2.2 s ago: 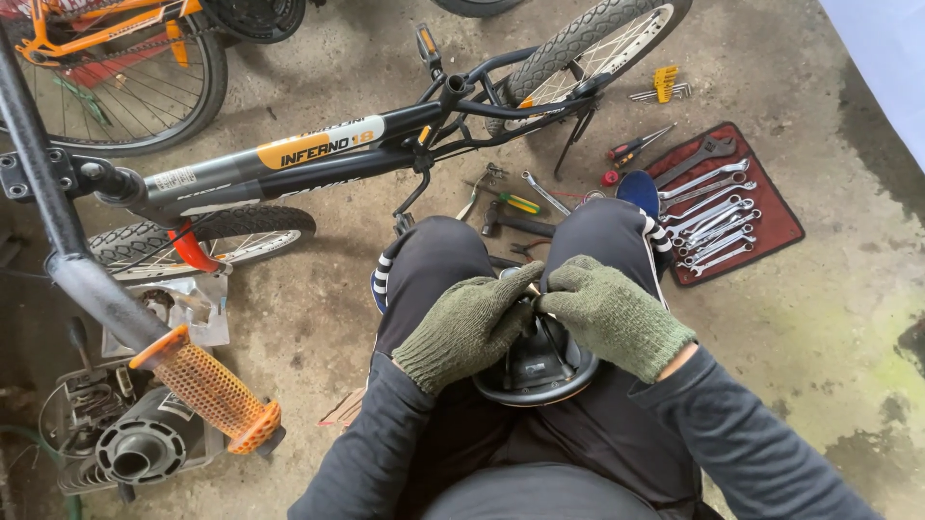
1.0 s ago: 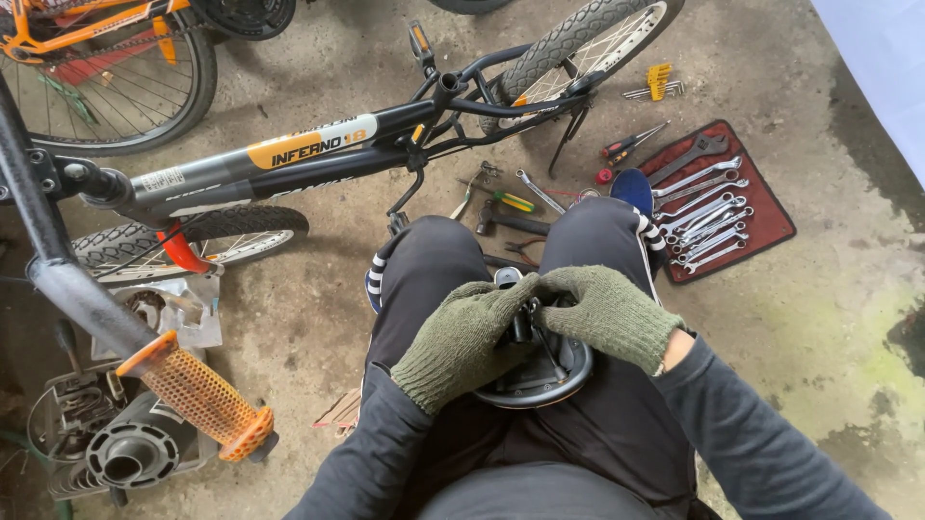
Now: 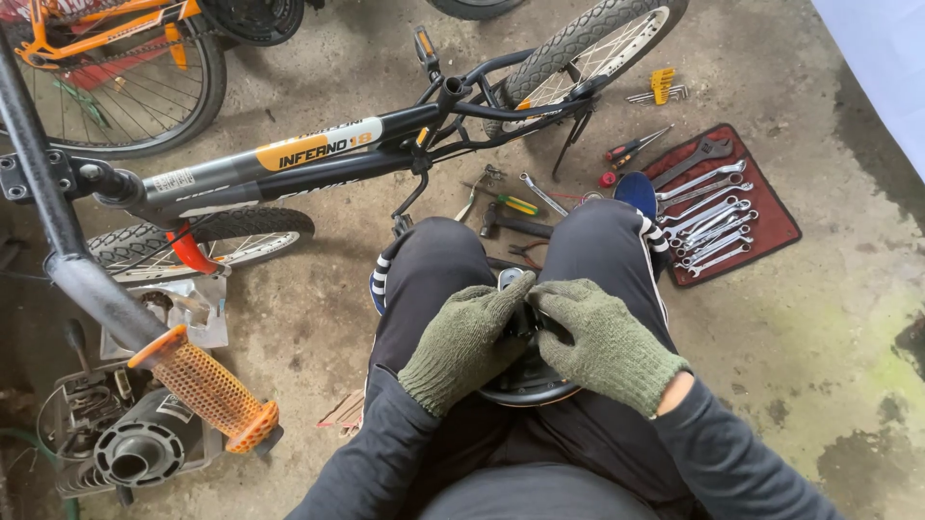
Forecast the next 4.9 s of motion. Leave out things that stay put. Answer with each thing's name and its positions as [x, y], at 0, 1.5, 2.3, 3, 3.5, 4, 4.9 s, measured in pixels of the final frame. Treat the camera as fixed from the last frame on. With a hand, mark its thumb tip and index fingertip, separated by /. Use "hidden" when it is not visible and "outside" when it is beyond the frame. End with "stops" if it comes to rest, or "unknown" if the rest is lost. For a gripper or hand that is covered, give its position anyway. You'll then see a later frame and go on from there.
black bicycle saddle: [526, 351] [527, 352] [527, 352] [526, 351] [519, 349] [518, 349] [530, 333]
left hand: [522, 349]/[526, 298] [528, 347]/[540, 291] [517, 357]/[526, 281] [515, 362]/[523, 275] [498, 327]/[533, 270] [495, 344]/[515, 287] [517, 349]/[519, 293]
right hand: [545, 336]/[533, 305] [537, 329]/[528, 297] [547, 325]/[532, 297] [541, 339]/[532, 338] stops

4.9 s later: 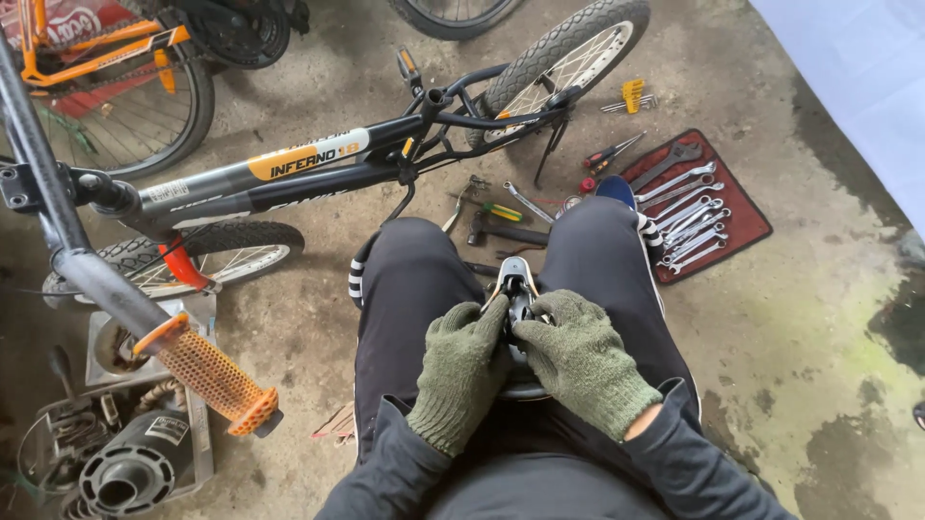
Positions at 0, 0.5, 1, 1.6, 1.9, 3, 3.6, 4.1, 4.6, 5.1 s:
black bicycle saddle: [516, 332] [503, 306] [503, 316] [469, 334] [450, 346] [459, 337] [474, 326] [474, 332] [452, 366] [442, 378]
black metal seat clamp: [517, 313] [497, 313] [496, 326] [466, 346] [446, 360] [456, 336] [472, 325] [468, 329] [441, 348] [432, 360]
left hand: [504, 350]/[503, 294] [481, 339]/[478, 294] [482, 362]/[486, 317] [459, 379]/[452, 351] [446, 389]/[425, 353] [455, 369]/[443, 341] [485, 366]/[455, 324] [479, 355]/[457, 320] [463, 384]/[430, 335] [448, 395]/[423, 342]
right hand: [526, 349]/[519, 332] [520, 349]/[509, 326] [515, 362]/[507, 341] [493, 380]/[479, 363] [477, 391]/[459, 376] [476, 365]/[462, 353] [494, 359]/[483, 315] [472, 353]/[476, 326] [452, 308]/[431, 301] [451, 317]/[444, 313]

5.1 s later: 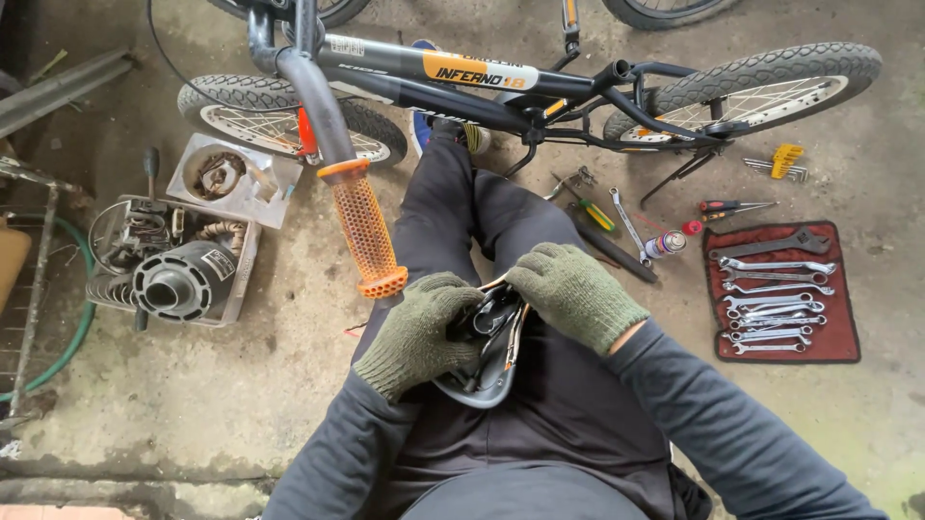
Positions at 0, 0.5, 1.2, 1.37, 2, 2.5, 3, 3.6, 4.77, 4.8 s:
black metal seat clamp: [488, 316] [483, 312] [480, 306] [479, 306] [481, 302] [486, 300] stops
left hand: [489, 356]/[488, 296] [489, 346]/[481, 295] [483, 340]/[477, 291] [481, 338]/[475, 290] [483, 330]/[476, 286] [478, 321]/[477, 284] [486, 322]/[485, 281] [486, 322]/[488, 306] [476, 310]/[478, 302] [476, 310]/[478, 302]
right hand: [521, 286]/[517, 279] [512, 320]/[513, 305] [512, 333]/[499, 319] [514, 339]/[497, 320] [524, 329]/[495, 312] [510, 317]/[502, 299] [509, 310]/[502, 297] [520, 304]/[512, 289] [511, 304]/[496, 293] [512, 304]/[497, 293]

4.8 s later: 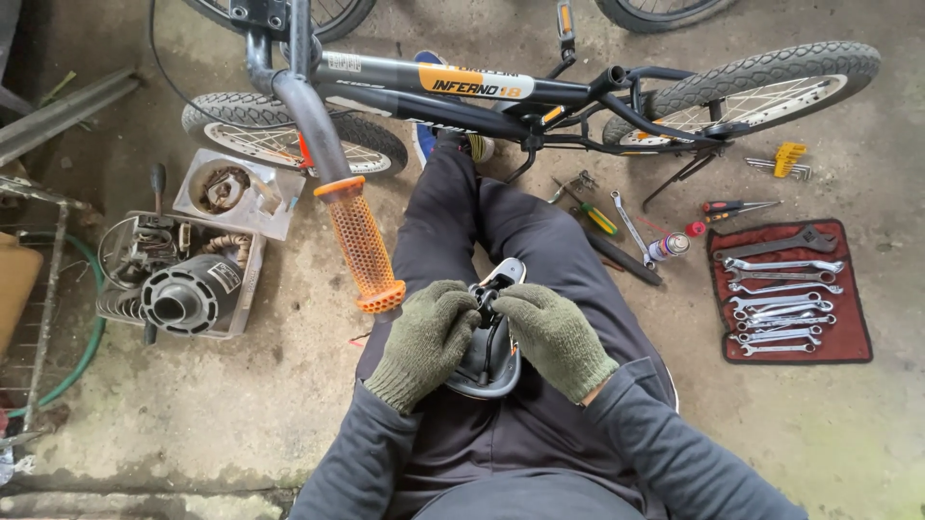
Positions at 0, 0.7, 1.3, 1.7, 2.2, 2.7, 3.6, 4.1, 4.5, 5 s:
black bicycle saddle: [488, 335] [490, 330] [492, 328] [491, 329] [492, 330] [500, 342] [507, 364] stops
left hand: [475, 320]/[477, 311] [490, 318]/[477, 308] [489, 327]/[478, 316] [485, 324]/[476, 310] [482, 327]/[472, 310] [491, 322]/[477, 305] [498, 330]/[486, 315] [503, 325]/[487, 317] [501, 311]/[485, 306] [499, 302]/[483, 297]
right hand: [511, 311]/[495, 301] [508, 312]/[494, 300] [502, 313]/[496, 284] [506, 312]/[496, 292] [504, 303]/[488, 285] [504, 316]/[490, 297] [530, 348]/[528, 327] [556, 307]/[544, 299] [555, 309]/[533, 311] [507, 331]/[514, 307]

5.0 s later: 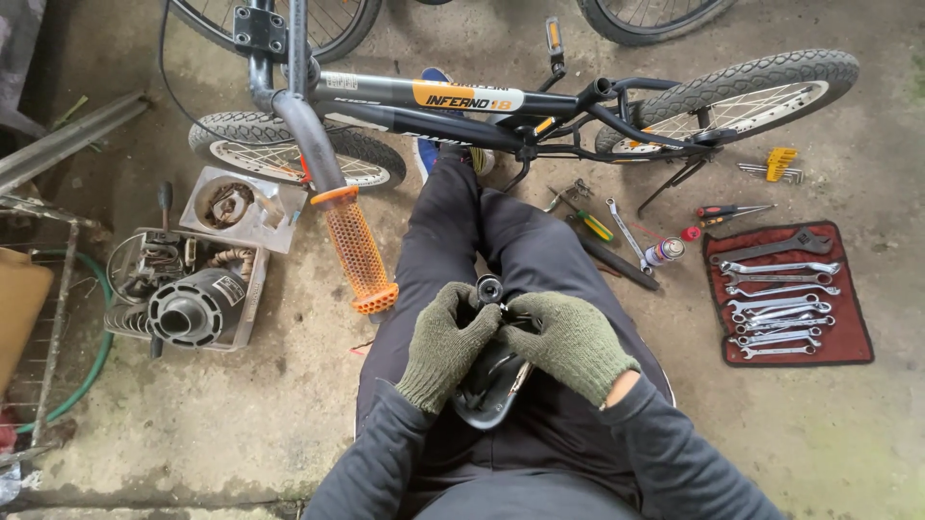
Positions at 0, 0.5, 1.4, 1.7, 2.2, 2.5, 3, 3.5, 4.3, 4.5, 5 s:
black metal seat clamp: [490, 293] [468, 293] [481, 312] [484, 313] [488, 315] [487, 315] [486, 316] [488, 319] [488, 324] [488, 325] [487, 332]
left hand: [497, 307]/[481, 303] [465, 303]/[455, 298] [509, 317]/[474, 302] [505, 315]/[477, 308] [504, 316]/[476, 312] [503, 315]/[475, 310] [503, 314]/[474, 312] [501, 326]/[480, 314] [496, 327]/[483, 315] [494, 331]/[482, 317] [500, 346]/[483, 326]
right hand: [505, 336]/[512, 312] [512, 327]/[502, 307] [514, 324]/[510, 300] [556, 310]/[555, 296] [527, 317]/[516, 299] [527, 334]/[515, 317] [525, 356]/[510, 321] [527, 360]/[513, 343] [523, 365]/[518, 350] stops

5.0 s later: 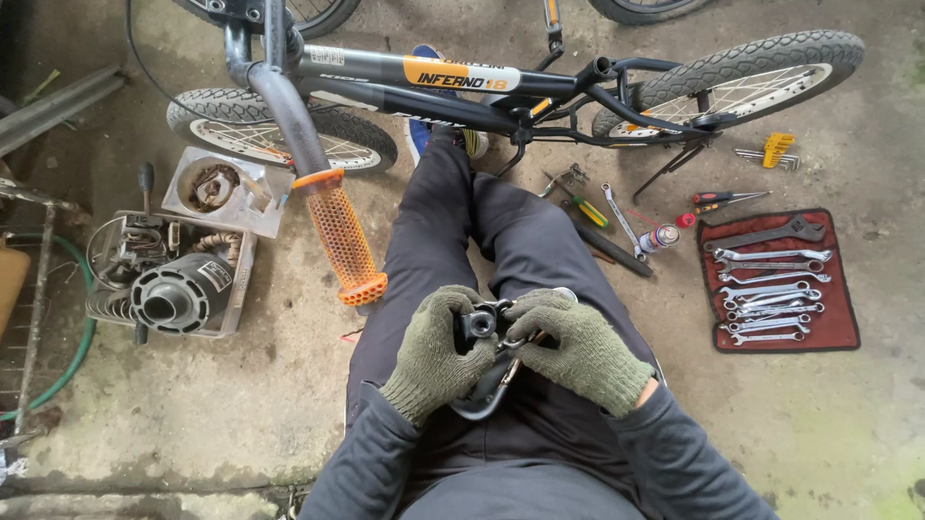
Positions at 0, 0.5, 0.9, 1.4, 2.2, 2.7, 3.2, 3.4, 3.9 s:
black metal seat clamp: [483, 321] [489, 322] [492, 322] [494, 320] [503, 318] [509, 317] hidden hidden hidden
left hand: [496, 335]/[479, 315] [483, 349]/[485, 319] [497, 351]/[484, 319] [499, 351]/[490, 298] [499, 347]/[501, 294] [508, 343]/[511, 293] [513, 337]/[520, 291] stops
right hand: [514, 352]/[509, 336] [510, 352]/[508, 335] [513, 350]/[508, 335] [522, 359]/[513, 335] [528, 357]/[518, 305] [529, 345]/[524, 282] [512, 340]/[516, 297] stops

